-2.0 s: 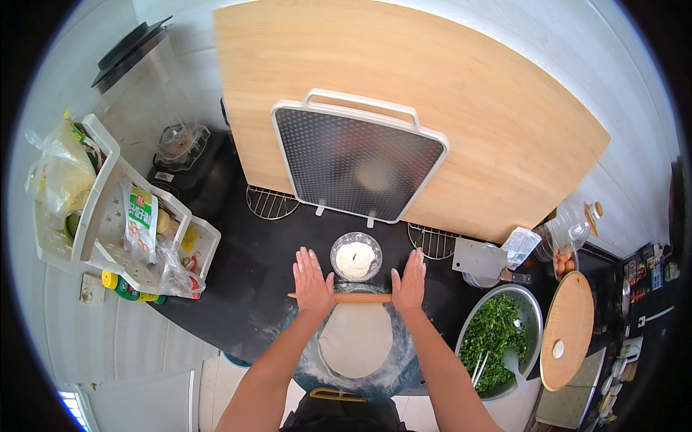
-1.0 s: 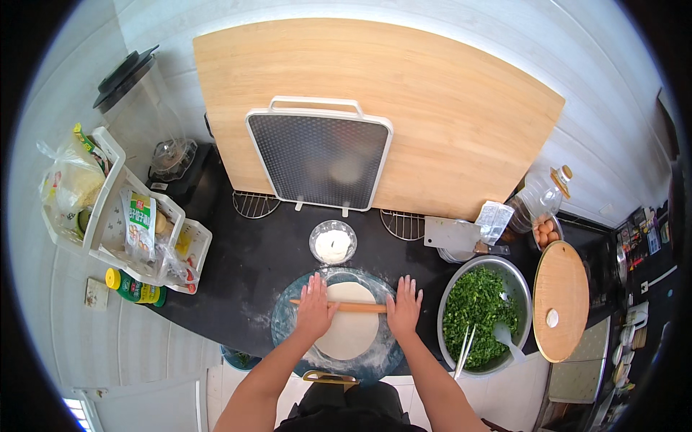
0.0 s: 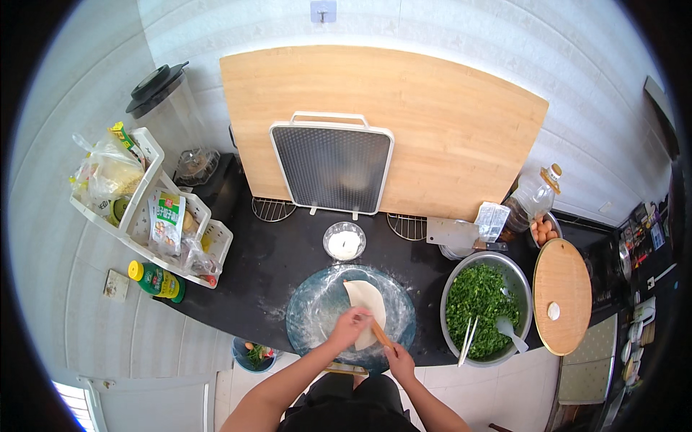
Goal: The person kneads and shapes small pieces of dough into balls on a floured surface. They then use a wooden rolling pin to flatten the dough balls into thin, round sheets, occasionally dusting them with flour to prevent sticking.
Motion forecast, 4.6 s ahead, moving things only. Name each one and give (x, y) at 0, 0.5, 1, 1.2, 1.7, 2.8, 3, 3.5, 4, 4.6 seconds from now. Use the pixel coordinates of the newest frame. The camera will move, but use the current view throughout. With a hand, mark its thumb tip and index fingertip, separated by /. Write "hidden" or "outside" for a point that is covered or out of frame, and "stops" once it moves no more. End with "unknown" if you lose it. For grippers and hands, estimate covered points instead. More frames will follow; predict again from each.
wooden rolling pin: (374, 325) (391, 302) (390, 316) (377, 320) (378, 316) (374, 315) (384, 311) (401, 308) (399, 306) (316, 315)
round dough sheet: (367, 311) (370, 316) (369, 315) (354, 315) (372, 305) (346, 311) stops
left hand: (368, 321)/(366, 317) (341, 300)/(332, 282) (358, 315)/(350, 314) (330, 311)/(326, 312) (336, 308)/(325, 290) (326, 313)/(324, 312) (325, 316)/(321, 315) (359, 330)/(352, 326) (367, 334)/(363, 309) (298, 302)/(306, 310)
right hand: (386, 348)/(388, 345) (410, 341)/(403, 347) (401, 348)/(397, 347) (394, 350)/(393, 346) (399, 345)/(392, 353) (398, 342)/(398, 329) (410, 340)/(409, 328) (410, 344)/(417, 331) (409, 343)/(416, 330) (360, 293)/(360, 287)

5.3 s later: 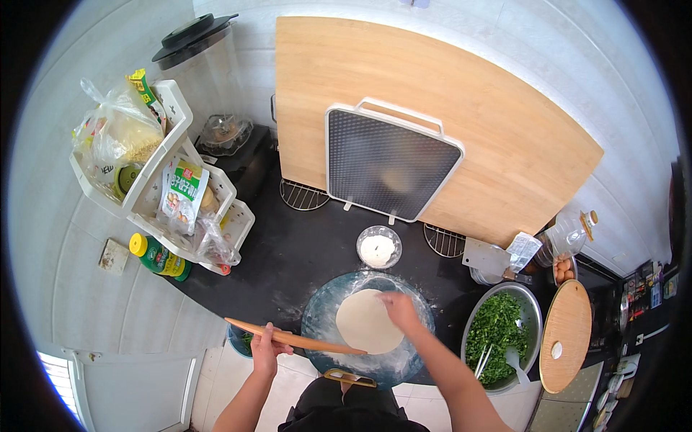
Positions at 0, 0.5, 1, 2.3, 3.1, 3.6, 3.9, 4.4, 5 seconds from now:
wooden rolling pin: (295, 340) (294, 342) (295, 343) (367, 318) (357, 355) (370, 351) (377, 327) (381, 331) (365, 325)
left hand: (267, 323)/(277, 331) (261, 325)/(272, 332) (262, 326)/(273, 332) (351, 304)/(345, 278) (333, 362)/(332, 335) (350, 354)/(339, 328) (360, 322)/(345, 296) (364, 324)/(356, 298) (349, 308)/(345, 282)
right hand: (378, 302)/(377, 293) (362, 343)/(367, 318) (362, 351)/(363, 326) (390, 322)/(402, 304) (388, 360)/(400, 340) (402, 347)/(413, 327) (408, 318)/(421, 300) (409, 327)/(423, 310) (387, 327)/(402, 309)

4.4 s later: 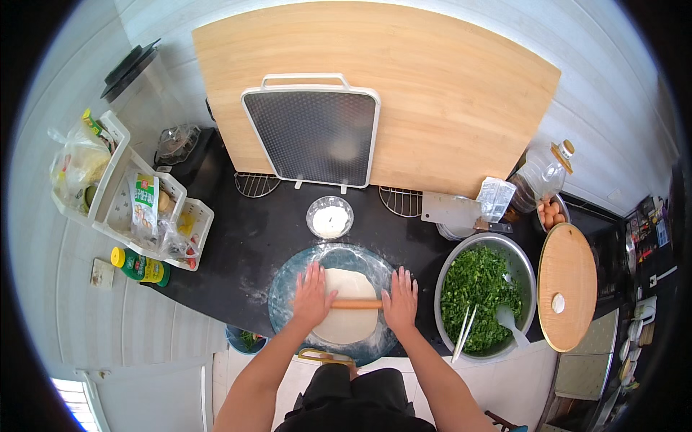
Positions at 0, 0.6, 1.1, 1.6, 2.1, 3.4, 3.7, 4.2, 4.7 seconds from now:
wooden rolling pin: (354, 305) (335, 300) (326, 296) (317, 276) (332, 266) (352, 296) (362, 282) (373, 288) (378, 296)
left hand: (335, 299)/(322, 274) (316, 285)/(308, 259) (310, 282)/(303, 257) (298, 258)/(286, 235) (320, 252)/(305, 223) (349, 304)/(355, 276) (365, 287)/(366, 257) (372, 292)/(380, 266) (389, 288)/(397, 262)
right hand: (383, 297)/(395, 277) (359, 300)/(371, 279) (350, 300)/(364, 278) (348, 266)/(364, 242) (361, 262)/(383, 240) (382, 319)/(398, 301) (387, 301)/(399, 283) (384, 312)/(396, 301) (392, 322)/(412, 312)

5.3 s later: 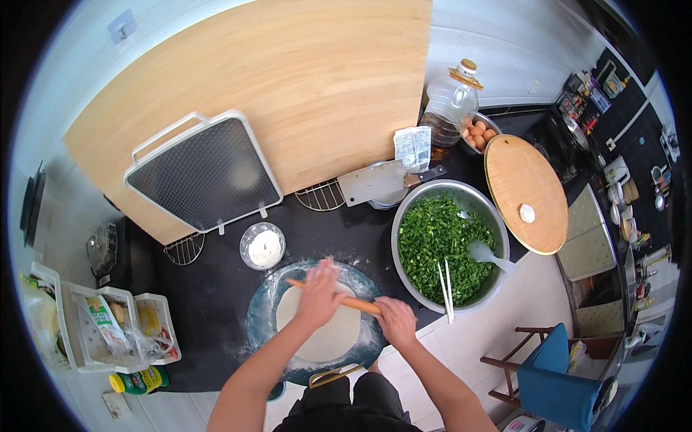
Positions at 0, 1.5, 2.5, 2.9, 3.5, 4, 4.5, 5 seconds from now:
wooden rolling pin: (347, 300) (356, 349) (324, 357) (317, 341) (303, 342) (297, 333) (293, 325) (297, 307)
left hand: (343, 295)/(331, 268) (345, 378)/(324, 358) (309, 367)/(287, 348) (310, 349)/(282, 332) (309, 352)/(280, 344) (301, 342)/(274, 331) (296, 330)/(269, 316) (292, 314)/(264, 295)
right hand: (374, 316)/(376, 303) (381, 344)/(376, 332) (355, 363)/(341, 345) (341, 330)/(332, 307) (312, 318)/(294, 298) (315, 312)/(298, 296) (320, 310)/(302, 294) (327, 300)/(317, 288)

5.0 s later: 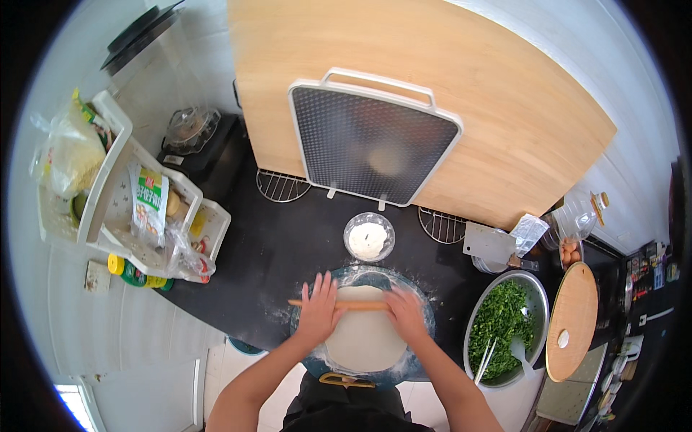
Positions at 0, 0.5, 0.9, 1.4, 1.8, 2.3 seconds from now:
wooden rolling pin: (355, 305) (363, 309) (377, 290) (383, 284) (400, 308) (408, 309)
left hand: (347, 307)/(333, 276) (351, 305)/(337, 274) (368, 300)/(370, 267) (372, 299)/(381, 267) (389, 307)/(399, 278) (398, 306)/(411, 280)
right hand: (383, 313)/(383, 298) (390, 324)/(394, 302) (405, 299)/(417, 278) (400, 301)/(405, 287) (413, 326)/(421, 316) (412, 330)/(425, 320)

